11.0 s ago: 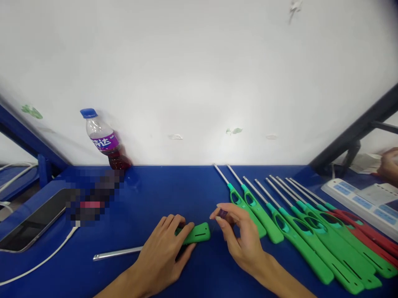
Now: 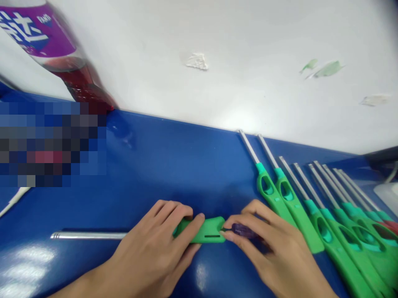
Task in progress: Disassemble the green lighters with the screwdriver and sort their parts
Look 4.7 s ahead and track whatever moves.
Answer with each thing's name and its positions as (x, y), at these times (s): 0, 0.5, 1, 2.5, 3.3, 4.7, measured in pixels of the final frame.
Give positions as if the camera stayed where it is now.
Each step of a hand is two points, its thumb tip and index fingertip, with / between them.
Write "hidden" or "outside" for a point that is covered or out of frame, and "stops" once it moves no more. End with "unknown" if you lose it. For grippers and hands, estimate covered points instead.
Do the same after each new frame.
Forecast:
small purple screwdriver: (244, 231) (239, 230) (236, 233) (255, 242) (239, 243) (267, 254)
right hand: (230, 226)/(225, 227) (232, 224)/(224, 225) (237, 224)/(224, 227) (251, 231)/(232, 233) (250, 230)/(230, 233) (261, 236)/(241, 239)

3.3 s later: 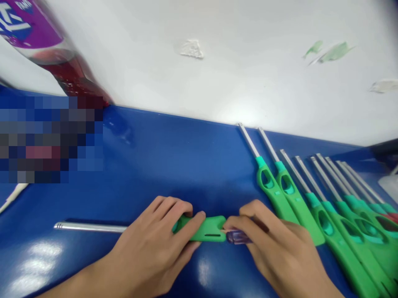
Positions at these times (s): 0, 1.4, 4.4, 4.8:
small purple screwdriver: (238, 237) (265, 248) hidden (309, 239)
right hand: (248, 224)/(228, 227) (260, 229)/(238, 233) unknown

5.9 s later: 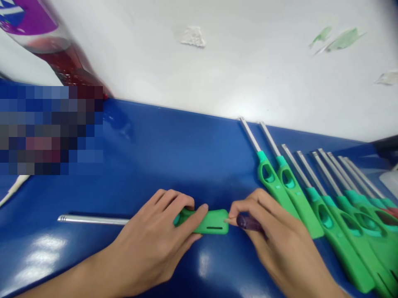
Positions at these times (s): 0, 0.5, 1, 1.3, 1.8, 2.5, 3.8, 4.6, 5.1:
green long-neck lighter: (185, 218) (185, 217) (184, 217) (185, 220) (183, 220) (184, 219) (204, 209) (204, 240) (204, 237)
small purple screwdriver: (248, 222) (245, 226) (241, 224) (241, 225) (241, 223) (247, 201) (330, 262) (240, 271) (222, 253)
left hand: (194, 226)/(208, 211) (195, 226)/(208, 209) (195, 224)/(208, 208) (194, 226)/(209, 209) (194, 227)/(206, 208) (196, 228)/(205, 212) (177, 215)/(174, 199) (183, 229)/(186, 220) (185, 233)/(191, 222)
right hand: (243, 214)/(230, 218) (250, 219)/(227, 222) (246, 212)/(225, 215) (244, 213)/(225, 217) (240, 209)/(225, 216) (236, 196)/(231, 197) (286, 265)/(260, 238) (211, 268)/(217, 234) (196, 248)/(213, 233)

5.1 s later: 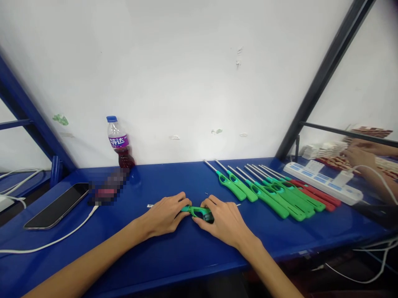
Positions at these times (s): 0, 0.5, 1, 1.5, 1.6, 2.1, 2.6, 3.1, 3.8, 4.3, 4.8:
green long-neck lighter: (198, 213) (200, 208) (199, 210) (202, 216) (202, 216) (199, 218) (199, 218) (194, 221) stops
small purple screwdriver: (210, 218) (212, 214) (212, 216) (223, 203) (226, 202) (220, 203) (217, 206) (215, 207) (210, 213) (216, 215) (213, 217)
teal lighter trigger: hidden hidden hidden (207, 215) (207, 215) (207, 215) (207, 215) (207, 215) (195, 218) (188, 203) (187, 200)
left hand: (188, 211)/(190, 209) (184, 205)/(187, 206) (188, 207)/(189, 209) (188, 210)/(190, 211) (187, 210)/(190, 211) (186, 212)/(190, 210) (189, 213)/(195, 214) (184, 215)/(187, 218) (187, 209)/(187, 216) (183, 199)/(188, 200) (191, 215)/(194, 218)
right hand: (195, 217)/(203, 210) (199, 213)/(206, 209) (199, 212)/(205, 211) (209, 195)/(212, 194) (210, 193)/(214, 192) (209, 198)/(213, 199) (205, 199)/(214, 211) (205, 201)/(213, 212) (201, 209)/(206, 214) (207, 213)/(209, 217) (211, 218)/(207, 219)

